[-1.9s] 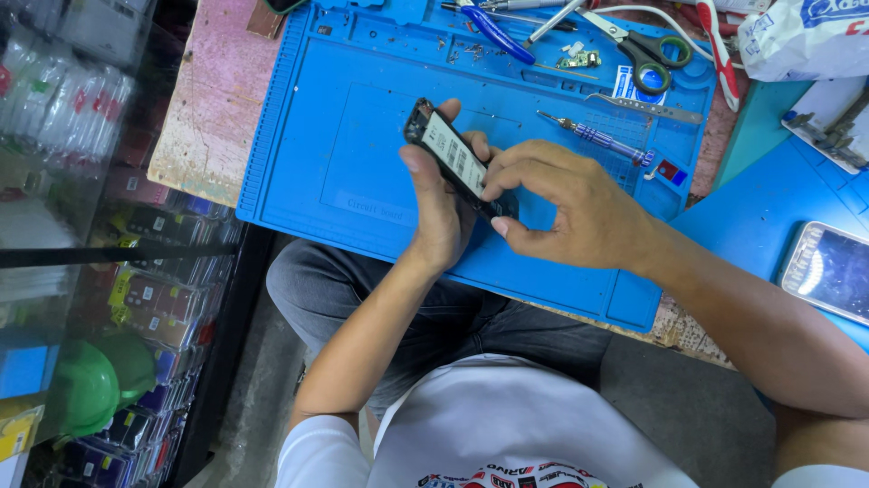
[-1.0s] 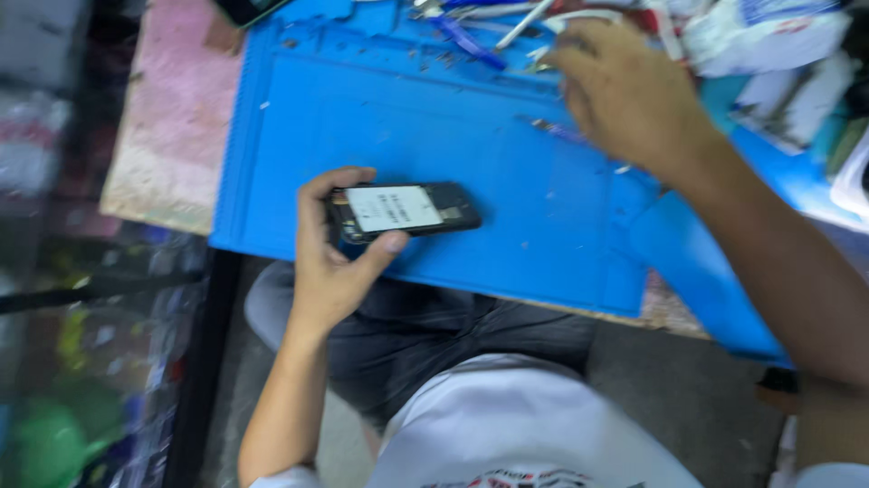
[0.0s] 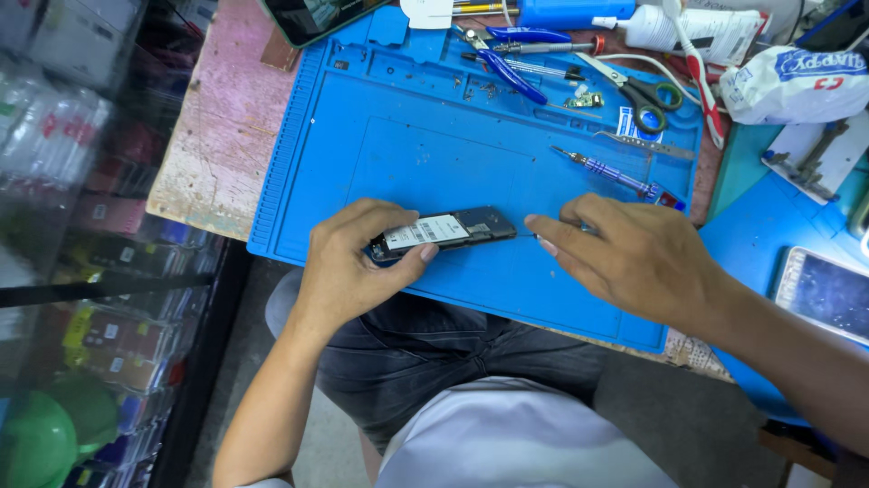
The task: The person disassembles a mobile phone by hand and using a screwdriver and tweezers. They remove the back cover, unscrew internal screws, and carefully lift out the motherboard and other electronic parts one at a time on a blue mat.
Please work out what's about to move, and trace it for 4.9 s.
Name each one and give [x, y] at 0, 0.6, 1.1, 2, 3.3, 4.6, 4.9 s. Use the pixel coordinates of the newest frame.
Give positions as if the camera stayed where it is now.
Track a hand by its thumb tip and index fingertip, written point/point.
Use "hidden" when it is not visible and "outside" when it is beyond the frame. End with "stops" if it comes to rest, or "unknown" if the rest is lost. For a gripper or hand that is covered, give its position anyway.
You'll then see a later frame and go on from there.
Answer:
black phone with white battery label: [441, 232] [438, 229] [434, 228] [438, 232] [428, 229] [442, 253] [430, 220]
silver craft knife: [577, 229] [546, 217] [531, 215] [572, 214] [512, 216] [525, 194] [516, 128]
left hand: [427, 246]/[413, 212] [425, 236]/[413, 223] [424, 238]/[416, 223] [420, 244]/[414, 230] [413, 235]/[406, 235] [438, 292]/[405, 226] [412, 268]/[385, 222]
right hand: [552, 245]/[535, 223] [529, 241]/[500, 217] [536, 240]/[498, 214] [533, 228]/[518, 210] [540, 232]/[516, 209] [543, 208]/[528, 187] [531, 145]/[512, 130]

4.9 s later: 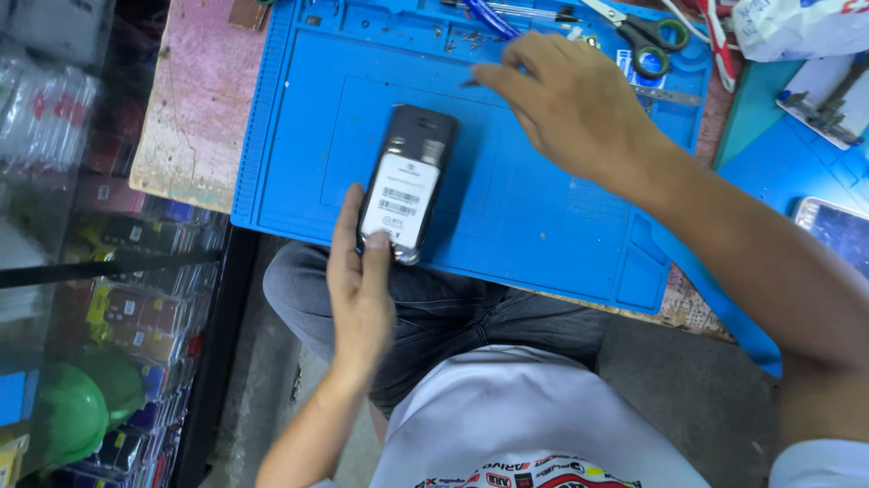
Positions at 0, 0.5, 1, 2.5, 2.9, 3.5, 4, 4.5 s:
black phone with white battery label: [407, 183] [468, 173] [474, 190] [468, 214] [471, 213] stops
silver craft knife: [496, 79] [444, 109] stops
curved metal tweezers: [665, 95] [614, 91] [609, 89] [476, 214] [481, 219] [479, 220] [483, 223] [491, 206]
left hand: [391, 234]/[362, 187] [477, 274]/[454, 205] [431, 227]/[399, 116] [437, 246]/[404, 146] [438, 245]/[405, 145] [456, 248]/[426, 146] [465, 226]/[418, 197] [464, 220]/[422, 201]
right hand: [513, 98]/[491, 82] [578, 100]/[584, 84] [627, 102]/[654, 99] [501, 231]/[507, 223] [507, 239]/[502, 226] [500, 238]/[497, 222] [499, 240]/[495, 223] [502, 221]/[516, 214]

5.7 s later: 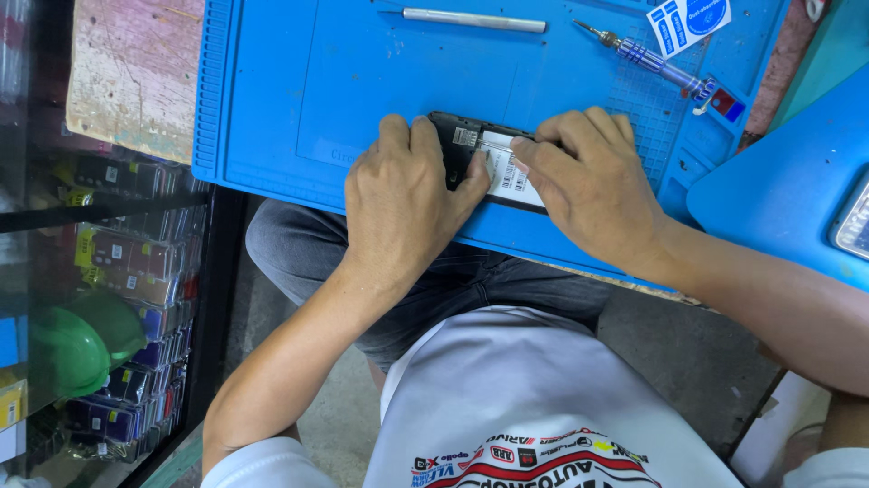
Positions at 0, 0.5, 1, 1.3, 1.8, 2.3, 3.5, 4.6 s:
black phone with white battery label: [492, 161] [486, 166] [485, 157] [488, 155] [483, 148] [444, 128] [432, 153] [436, 160]
curved metal tweezers: [508, 144] [522, 157] [540, 158] [544, 154] [550, 150] [563, 80] [592, 83] [592, 83]
blue precision screwdriver: [650, 60] [650, 60] [650, 60] [650, 60] [650, 60] hidden [693, 53] [538, 107]
left hand: [483, 153]/[426, 158] [479, 195]/[411, 122] [466, 205]/[417, 135] [472, 198]/[421, 136] [467, 183]/[416, 127] [423, 158]/[378, 86] [436, 207]/[432, 107] [444, 212]/[438, 122]
right hand: [517, 168]/[514, 150] [529, 176]/[527, 147] [534, 178]/[542, 125] [537, 172]/[542, 127] [542, 168]/[546, 148] [552, 58]/[555, 24] [701, 76]/[727, 41] [531, 127]/[559, 97]

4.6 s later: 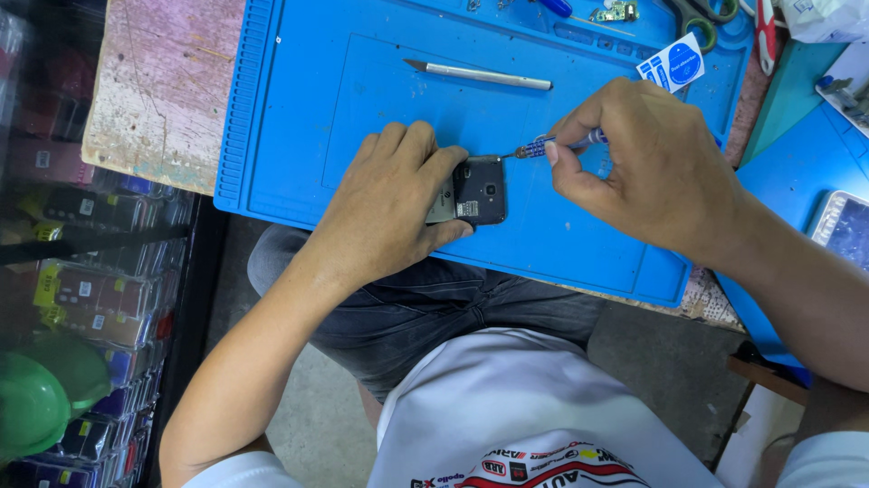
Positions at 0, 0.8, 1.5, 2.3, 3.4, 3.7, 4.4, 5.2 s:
black phone with white battery label: [459, 190] [462, 188] [389, 158] [533, 158] [606, 169] [571, 158] [554, 174] [554, 185]
blue precision screwdriver: [557, 144] [545, 149] [667, 44] [655, 71] stops
left hand: [465, 238]/[463, 155] [464, 237]/[463, 153] [351, 103]/[469, 139] [534, 172]/[515, 98] [620, 222]/[594, 98] [612, 212]/[594, 85] [558, 201]/[559, 63] [545, 116]/[572, 68]
right hand: [551, 160]/[580, 135] [534, 170]/[544, 144] [680, 73]/[682, 61] [571, 138]/[557, 89] [616, 167]/[599, 90] [589, 148]/[578, 72] [571, 158]/[588, 98] [551, 163]/[594, 83]

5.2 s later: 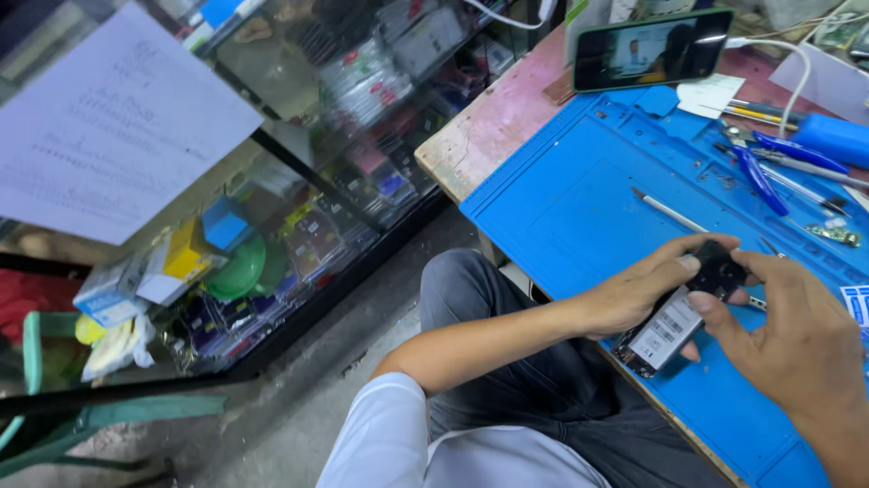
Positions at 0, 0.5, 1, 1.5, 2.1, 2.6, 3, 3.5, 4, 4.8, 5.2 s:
black phone with white battery label: [679, 312] [669, 308] [672, 303] [645, 288] [631, 297] [622, 294] [625, 294] [631, 270] [633, 262] [651, 275] [648, 280]
curved metal tweezers: [755, 302] [755, 302] [755, 302] [755, 302] [755, 302] [755, 302] [755, 302] [755, 302] [748, 279] [712, 277] [721, 283]
blue precision screwdriver: [771, 248] [771, 248] [771, 248] [838, 256] stops
left hand: [692, 257]/[729, 244] [697, 267]/[724, 241] [689, 270]/[716, 228] [649, 242]/[693, 217] [604, 267]/[690, 239] [592, 258]/[695, 236] [597, 259]/[693, 240] [622, 223]/[669, 204] [616, 210]/[659, 202] [638, 225]/[663, 200] [642, 233]/[667, 205]
right hand: [683, 290]/[740, 252] [691, 282]/[726, 253] [699, 272]/[721, 245] [814, 240]/[825, 227] [791, 272]/[811, 260] [794, 273]/[811, 266] [798, 278]/[813, 266] [750, 305]/[771, 287] [746, 297]/[772, 291] [693, 285]/[711, 282] [704, 288]/[720, 291]

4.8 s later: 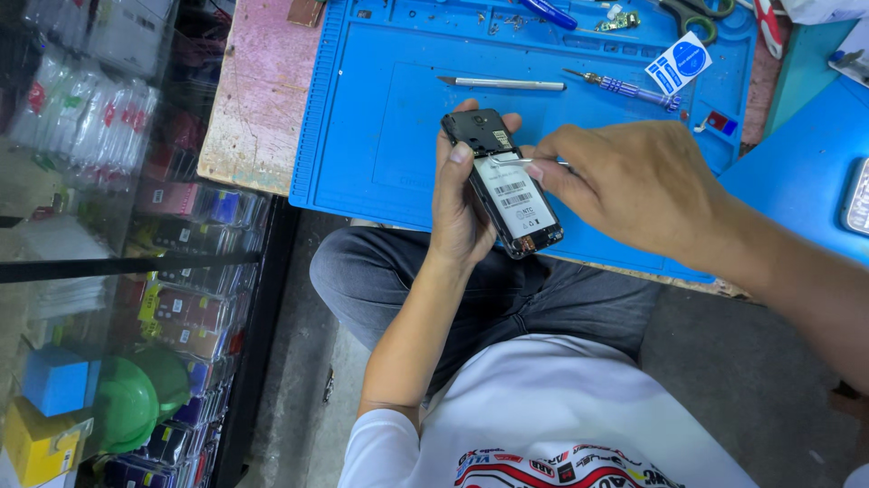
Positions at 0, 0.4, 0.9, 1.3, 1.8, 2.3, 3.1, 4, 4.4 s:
black phone with white battery label: [502, 183] [502, 190] [500, 182] [495, 181] [498, 186] [495, 200] [479, 191] [488, 195] [490, 198]
curved metal tweezers: [543, 161] [556, 159] [510, 148] [507, 152] [515, 158] [537, 164] [571, 174] [558, 176] [551, 169]
left hand: [459, 145]/[472, 102] [466, 152]/[478, 105] [461, 154]/[455, 110] [469, 158]/[451, 104] [487, 163]/[461, 111] [470, 167]/[482, 111] [438, 162]/[478, 110] [448, 167]/[450, 123] [451, 162]/[459, 125]
right hand: [535, 177]/[549, 162] [546, 171]/[563, 163] [516, 167]/[546, 159] [516, 159]/[524, 162] [522, 167]/[536, 166] [549, 177]/[563, 170] [556, 176]/[565, 178] [539, 184]/[553, 180] [544, 172]/[552, 179]

